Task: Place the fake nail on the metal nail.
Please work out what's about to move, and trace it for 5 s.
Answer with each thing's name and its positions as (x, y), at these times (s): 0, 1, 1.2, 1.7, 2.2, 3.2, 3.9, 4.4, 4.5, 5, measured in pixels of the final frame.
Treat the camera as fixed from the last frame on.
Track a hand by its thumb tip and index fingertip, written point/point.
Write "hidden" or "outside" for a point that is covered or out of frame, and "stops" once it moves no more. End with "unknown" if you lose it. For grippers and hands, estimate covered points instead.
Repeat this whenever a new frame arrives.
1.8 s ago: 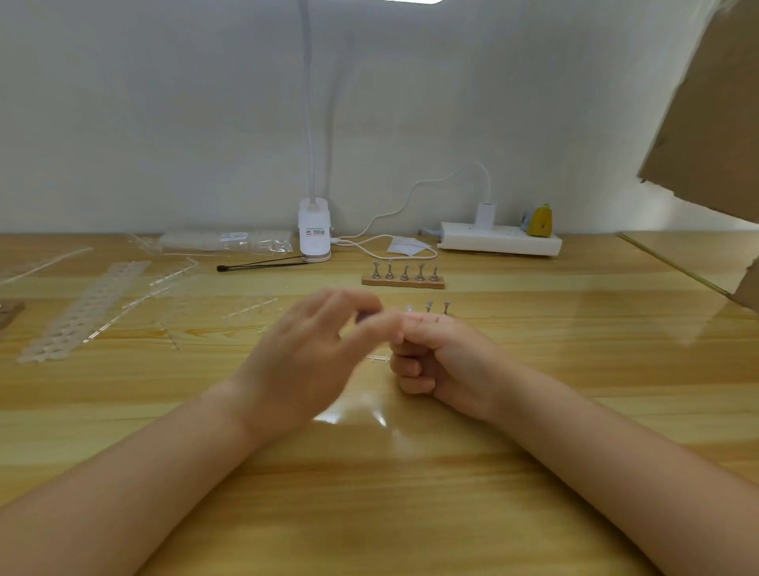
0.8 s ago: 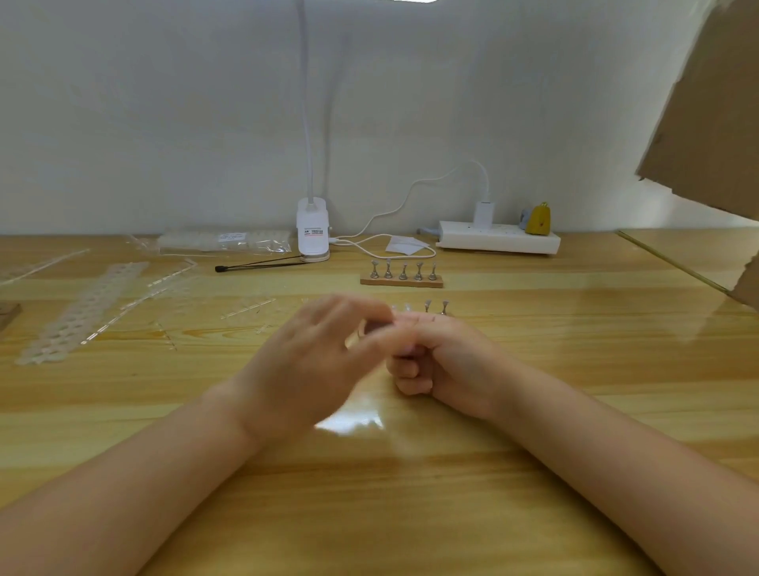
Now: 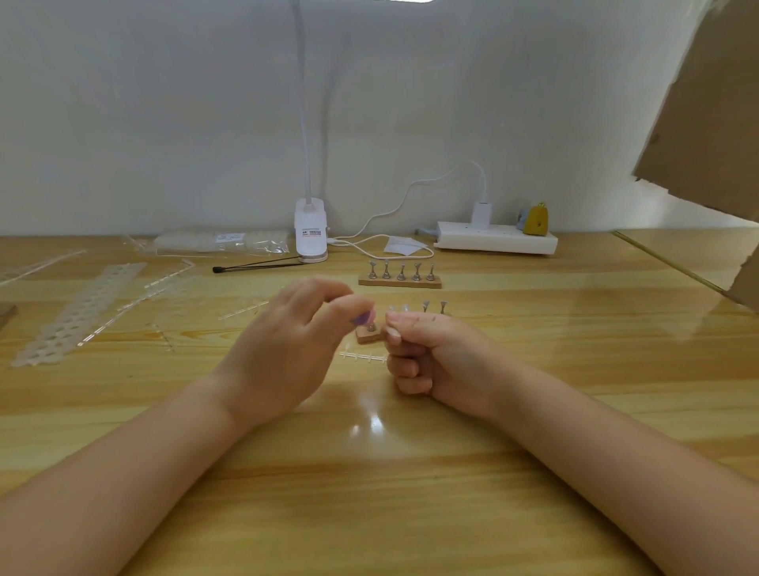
purple and pink nail buffer: (363, 318) (364, 315) (398, 334) (360, 309) (343, 335) (327, 340) stops
clear fake nail: (384, 318) (391, 307) (391, 306) (391, 303) (394, 303) (377, 317) (380, 316) (372, 327) (369, 329) (376, 329)
left hand: (345, 317)/(369, 297) (348, 312)/(370, 296) (381, 340)/(410, 329) (345, 310)/(364, 286) (339, 332)/(349, 320) (375, 322)/(384, 308) (387, 340)/(376, 312) (368, 320)/(367, 335) (364, 320)/(363, 341) (363, 324)/(366, 325)
right hand: (379, 322)/(390, 342) (387, 310)/(394, 329) (381, 315)/(381, 334) (387, 307)/(394, 325) (393, 305)/(387, 321) (377, 323)/(367, 329) (379, 315)/(370, 327) (371, 329)/(372, 338) (366, 335)/(366, 343) (375, 331)/(363, 349)

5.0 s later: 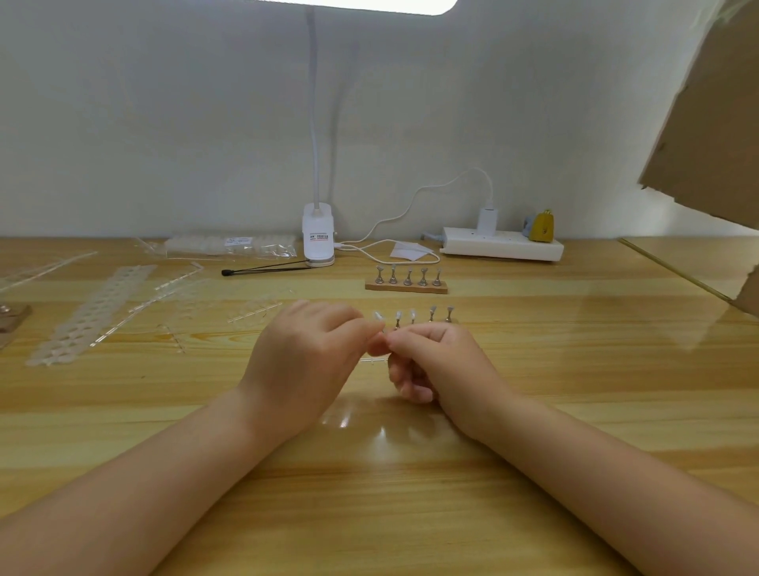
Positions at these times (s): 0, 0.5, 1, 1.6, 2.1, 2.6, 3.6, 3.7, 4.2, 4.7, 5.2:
purple and pink nail buffer: (338, 344) (338, 344) (338, 344) (359, 304) (396, 327) (378, 314) (371, 302) (376, 303) (361, 288) (338, 345) (338, 345)
clear fake nail: (384, 334) (386, 324) (385, 327) (395, 314) (395, 318) (395, 322) (398, 322) (391, 330) (385, 335) (391, 325) (380, 330)
left hand: (371, 328)/(374, 329) (384, 329)/(389, 309) (394, 334)/(393, 307) (363, 315)/(363, 296) (386, 330)/(393, 298) (389, 326)/(386, 299) (378, 316)/(377, 292) (386, 317)/(382, 292) (372, 301)/(366, 277) (382, 328)/(372, 290) (381, 337)/(379, 325)
right hand: (383, 336)/(371, 353) (386, 337)/(377, 334) (385, 332)/(384, 339) (393, 322)/(397, 333) (392, 330)/(386, 338) (388, 335)/(390, 348) (394, 326)/(396, 348) (390, 334)/(391, 353) (387, 336)/(388, 353) (391, 327)/(392, 341) (378, 333)/(380, 345)

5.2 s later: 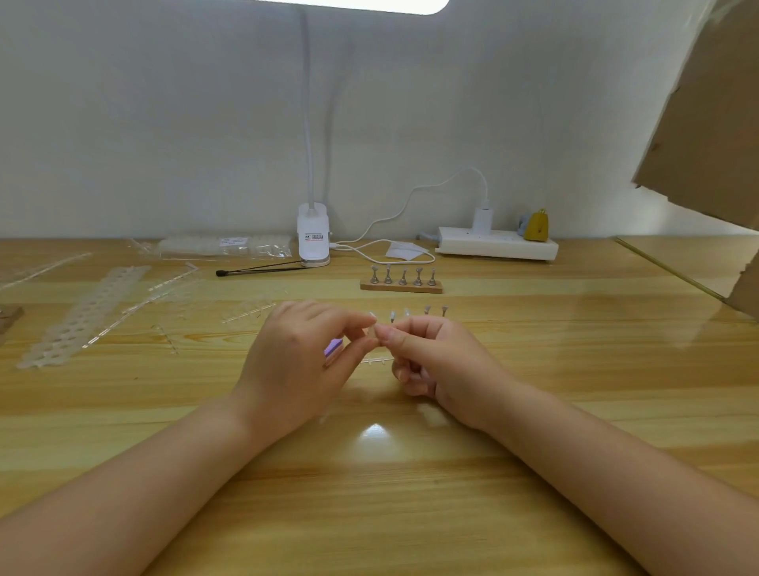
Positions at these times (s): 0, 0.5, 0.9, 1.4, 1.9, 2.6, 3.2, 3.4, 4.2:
clear fake nail: (374, 330) (371, 326) (373, 326) (381, 320) (378, 321) (388, 321) (425, 305) (421, 311) hidden
small metal nail holder: (427, 310) (425, 317) (426, 316) (387, 330) (384, 328) (386, 334) (426, 314) (422, 320) hidden
left hand: (375, 337)/(373, 325) (372, 335)/(372, 325) (377, 333)/(378, 320) (380, 326)/(385, 307) (379, 328)/(385, 309) (387, 339)/(386, 315) (369, 362)/(370, 360) (361, 373)/(356, 373) (376, 354)/(375, 315)
right hand: (372, 333)/(374, 345) (418, 315)/(429, 329) (426, 311)/(426, 320) (388, 332)/(379, 327) (385, 336)/(374, 331) (386, 326)/(383, 340) (424, 316)/(422, 320) (420, 316)/(417, 327) (390, 325)/(393, 337)

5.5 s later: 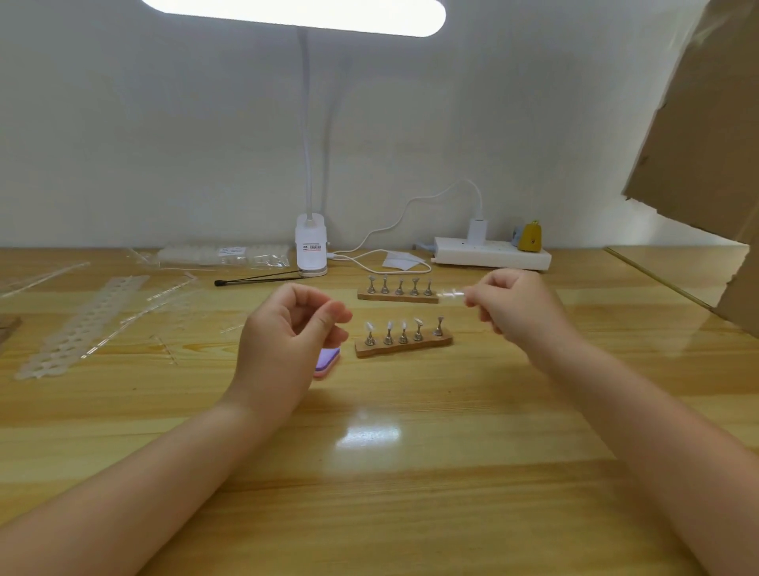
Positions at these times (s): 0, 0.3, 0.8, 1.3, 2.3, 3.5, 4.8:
purple and pink nail buffer: (325, 361) (325, 361) (327, 344) (329, 331) (330, 333) (327, 353) (327, 353)
clear fake nail: (333, 304) (353, 316) (373, 339) (392, 327) (401, 321) (373, 342) (380, 335)
small metal nail holder: (439, 328) (439, 328) hidden hidden hidden (439, 327) (388, 342)
left hand: (336, 300)/(334, 304) (346, 320)/(363, 301) (386, 343)/(372, 313) (335, 327)/(342, 313) (333, 330)/(334, 309) (379, 347)/(378, 339) (383, 342)/(376, 330)
right hand: (470, 295)/(470, 313) (498, 324)/(509, 327) (370, 342)/(373, 336) (393, 332)/(387, 335) (399, 326)/(394, 337) (435, 324)/(442, 325) (388, 348)/(378, 345)

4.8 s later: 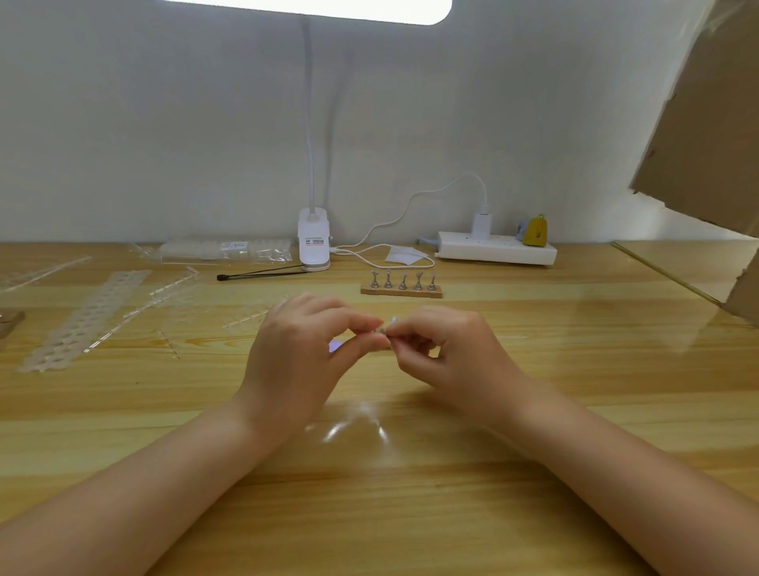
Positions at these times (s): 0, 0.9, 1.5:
clear fake nail: (383, 329) (444, 292) (445, 320)
small metal nail holder: (391, 336) (449, 301) (446, 331)
left hand: (386, 336)/(380, 324) (372, 310)/(368, 291) (370, 323)/(370, 304)
right hand: (392, 343)/(382, 339) (446, 304)/(438, 301) (432, 339)/(439, 321)

